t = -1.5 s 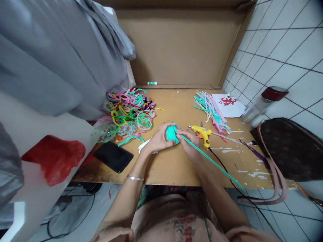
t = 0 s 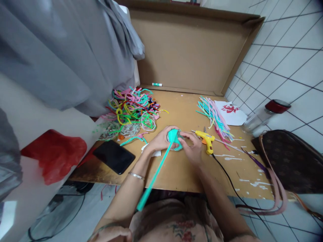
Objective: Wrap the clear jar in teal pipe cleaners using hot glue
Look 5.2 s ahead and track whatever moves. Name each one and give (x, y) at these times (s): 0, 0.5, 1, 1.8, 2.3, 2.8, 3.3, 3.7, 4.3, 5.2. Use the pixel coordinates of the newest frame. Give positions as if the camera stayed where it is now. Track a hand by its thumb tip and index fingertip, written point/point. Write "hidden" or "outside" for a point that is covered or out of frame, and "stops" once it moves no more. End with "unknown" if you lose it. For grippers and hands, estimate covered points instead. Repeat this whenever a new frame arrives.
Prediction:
yellow hot glue gun: (206, 138) (205, 137) (210, 133) (201, 131) (199, 132) stops
long teal pipe cleaner: (158, 171) (165, 170) (166, 169) (140, 157) (140, 161) (146, 168) (146, 171) (145, 170) (148, 173) (147, 173)
right hand: (180, 139)/(179, 137) (203, 138)/(212, 143) (207, 138)/(214, 137) (199, 137)/(202, 133) (197, 137)/(201, 132) (199, 137)/(201, 133) stops

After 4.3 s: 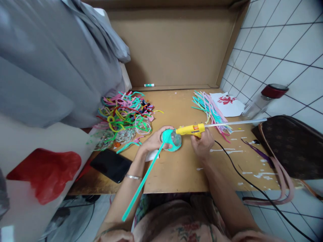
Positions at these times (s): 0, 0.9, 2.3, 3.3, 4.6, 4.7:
yellow hot glue gun: (193, 130) (193, 130) (194, 129) (197, 130) (206, 133) (206, 133)
long teal pipe cleaner: (145, 178) (145, 179) (145, 179) (157, 183) (169, 187) (203, 180)
right hand: (196, 134)/(196, 133) (196, 134)/(195, 131) (194, 135)/(196, 128) (200, 133)/(203, 133) (170, 150)/(168, 146) (176, 148)/(172, 145)

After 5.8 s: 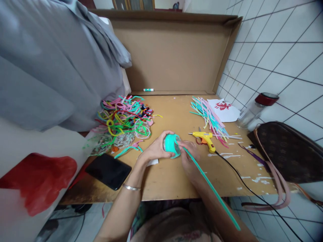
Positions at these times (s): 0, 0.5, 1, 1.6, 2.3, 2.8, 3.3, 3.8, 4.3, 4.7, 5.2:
long teal pipe cleaner: (207, 180) (209, 178) (212, 174) (214, 172) (210, 172) stops

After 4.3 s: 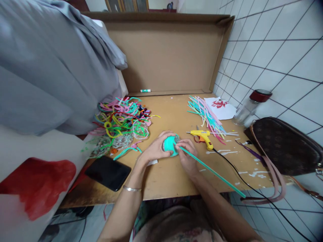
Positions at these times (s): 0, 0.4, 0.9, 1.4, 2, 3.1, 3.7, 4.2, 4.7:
long teal pipe cleaner: (208, 168) (208, 168) (209, 168) (210, 168) (209, 168) (209, 167) (204, 170) (188, 184) (183, 184)
right hand: (178, 146)/(176, 148) (178, 146)/(176, 149) (179, 146)/(177, 148) (179, 146)/(176, 148) (179, 146)/(177, 148) (179, 145)/(176, 147) (177, 145)/(176, 145) (178, 146)/(176, 145) (185, 141)/(179, 139)

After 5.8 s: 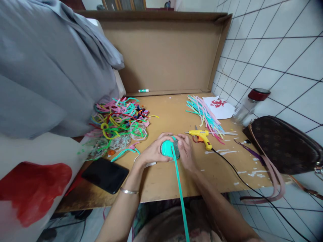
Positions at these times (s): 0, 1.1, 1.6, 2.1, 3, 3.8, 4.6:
clear jar partly wrapped in teal: (170, 148) (169, 148) (169, 147) (169, 146) (169, 144) stops
yellow hot glue gun: (202, 135) (202, 135) (202, 135) (201, 135) (202, 132) (191, 129) (193, 132)
long teal pipe cleaner: (180, 186) (182, 187) (190, 184) (190, 178) (197, 158) (195, 146) (198, 151)
left hand: (171, 161)/(174, 143) (171, 160)/(174, 141) (172, 158)/(173, 140) (172, 153)/(171, 137) (172, 148)/(169, 133) stops
right hand: (180, 142)/(172, 137) (180, 142)/(172, 139) (182, 142)/(173, 138) (190, 139)/(189, 133) (198, 139)/(205, 136) (189, 135)/(192, 132) (189, 139)/(194, 136)

